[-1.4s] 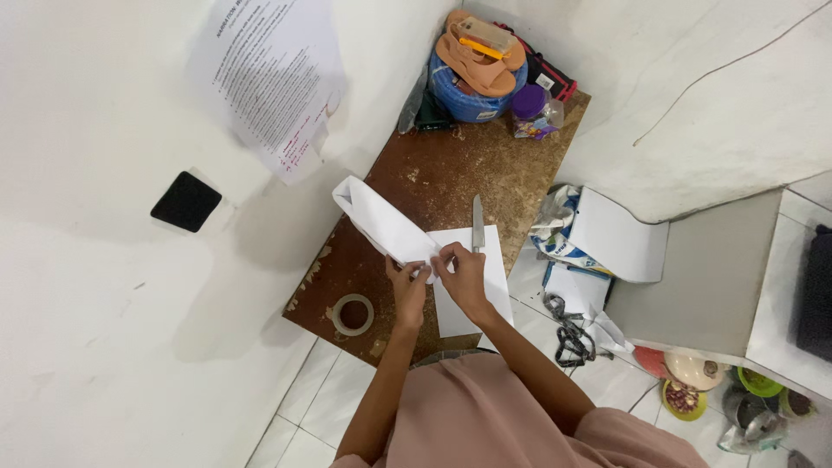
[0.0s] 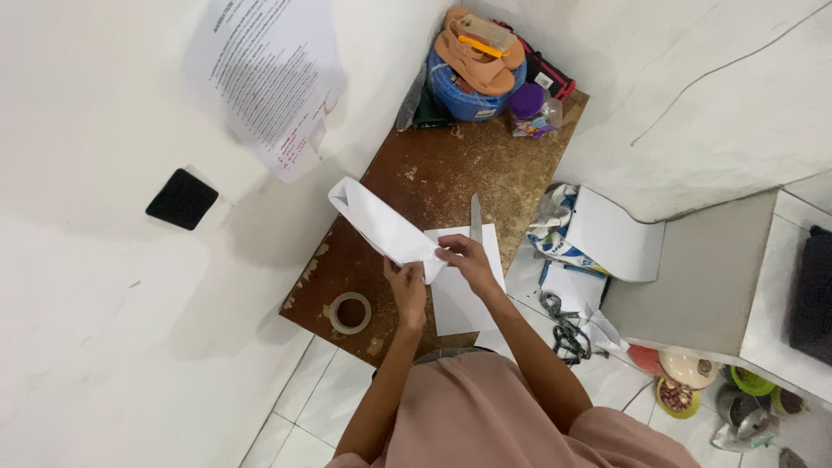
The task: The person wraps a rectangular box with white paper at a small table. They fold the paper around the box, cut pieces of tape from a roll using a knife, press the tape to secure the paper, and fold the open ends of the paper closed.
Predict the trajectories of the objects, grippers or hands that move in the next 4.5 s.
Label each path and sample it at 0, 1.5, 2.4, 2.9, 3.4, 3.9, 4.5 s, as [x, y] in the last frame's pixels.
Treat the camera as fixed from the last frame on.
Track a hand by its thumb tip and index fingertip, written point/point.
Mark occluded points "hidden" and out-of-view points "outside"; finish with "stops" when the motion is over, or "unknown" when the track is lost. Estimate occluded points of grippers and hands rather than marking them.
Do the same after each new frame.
box wrapped in white paper: [385, 229] [394, 222] [399, 221] [396, 224] [395, 221] [403, 223] [397, 231]
left hand: [418, 261]/[424, 261] [409, 256]/[388, 249] [405, 260]/[394, 250] [407, 263]/[391, 252] [413, 259]/[389, 241] [400, 225]/[350, 194] [418, 244]/[360, 226]
right hand: [438, 252]/[439, 242] [426, 263]/[431, 239] [442, 253]/[442, 238] [434, 265]/[441, 237] [428, 269]/[435, 249] [430, 272]/[455, 227] [430, 269]/[435, 247]

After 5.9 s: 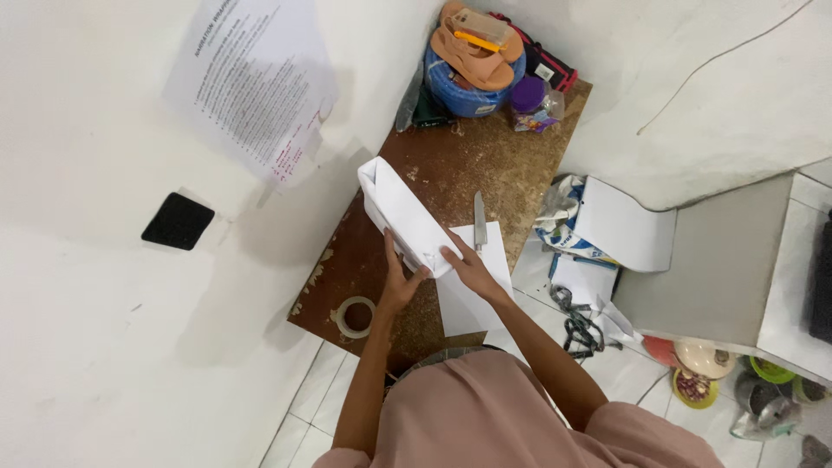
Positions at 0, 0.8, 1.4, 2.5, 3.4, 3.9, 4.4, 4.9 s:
box wrapped in white paper: [406, 220] [404, 241] [436, 240] [397, 251] [391, 254] stops
left hand: [427, 267]/[387, 230] [376, 249]/[339, 222] [395, 256]/[365, 225] [379, 273]/[351, 236] [415, 263]/[418, 229] [443, 238]/[445, 230] [445, 241]/[449, 226] [447, 246]/[448, 231]
right hand: [442, 249]/[444, 229] [448, 245]/[441, 220] [408, 269]/[407, 213] [441, 262]/[440, 220] [451, 224]/[447, 216] [451, 241]/[453, 238] [453, 233]/[453, 229] [453, 233]/[451, 227]

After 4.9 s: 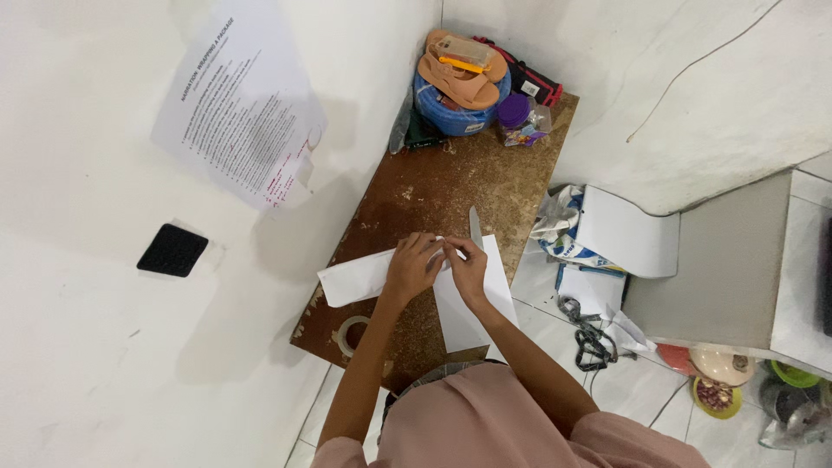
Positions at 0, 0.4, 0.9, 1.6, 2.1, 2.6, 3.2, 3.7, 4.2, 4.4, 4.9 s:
box wrapped in white paper: [383, 273] [379, 275] [381, 281] [388, 251] stops
roll of clear tape: [356, 335] [356, 335] [356, 335] [356, 335] [360, 338] [388, 306] [411, 295] [402, 297] [390, 301] [390, 302] [388, 308]
left hand: [441, 258]/[441, 243] [438, 256]/[433, 239] [365, 257]/[345, 241] [371, 281]/[345, 256] [384, 329]/[341, 303] [407, 326]/[376, 281] [430, 315]/[400, 272] [426, 317]/[390, 274] [415, 323]/[379, 276] [408, 325]/[378, 280] [411, 332]/[375, 285]
right hand: [447, 244]/[445, 239] [449, 248]/[442, 241] [426, 262]/[436, 238] [452, 262]/[457, 252] [457, 294]/[453, 265] [433, 301]/[430, 267] [433, 324]/[430, 282] [424, 329]/[426, 279] [412, 332]/[413, 285] stops

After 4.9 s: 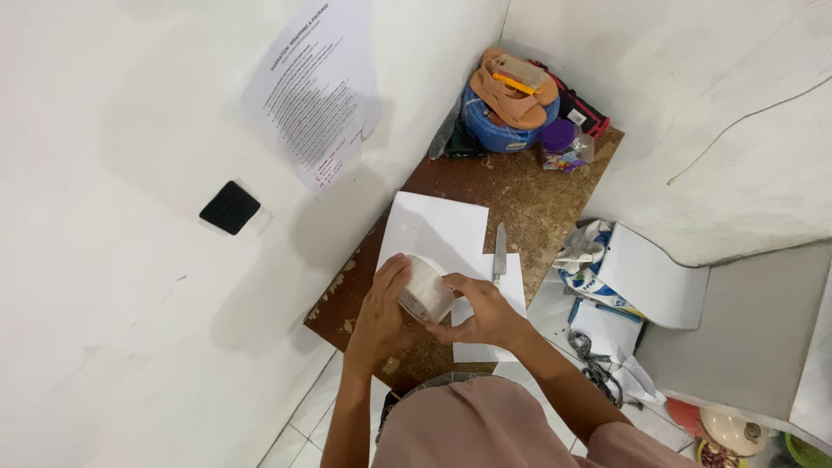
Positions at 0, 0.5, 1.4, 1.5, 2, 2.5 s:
right hand: [431, 331]/[443, 279] [430, 331]/[444, 284] [424, 325]/[437, 277] [427, 321]/[441, 278] [449, 285]/[443, 276] [442, 282]/[446, 270]

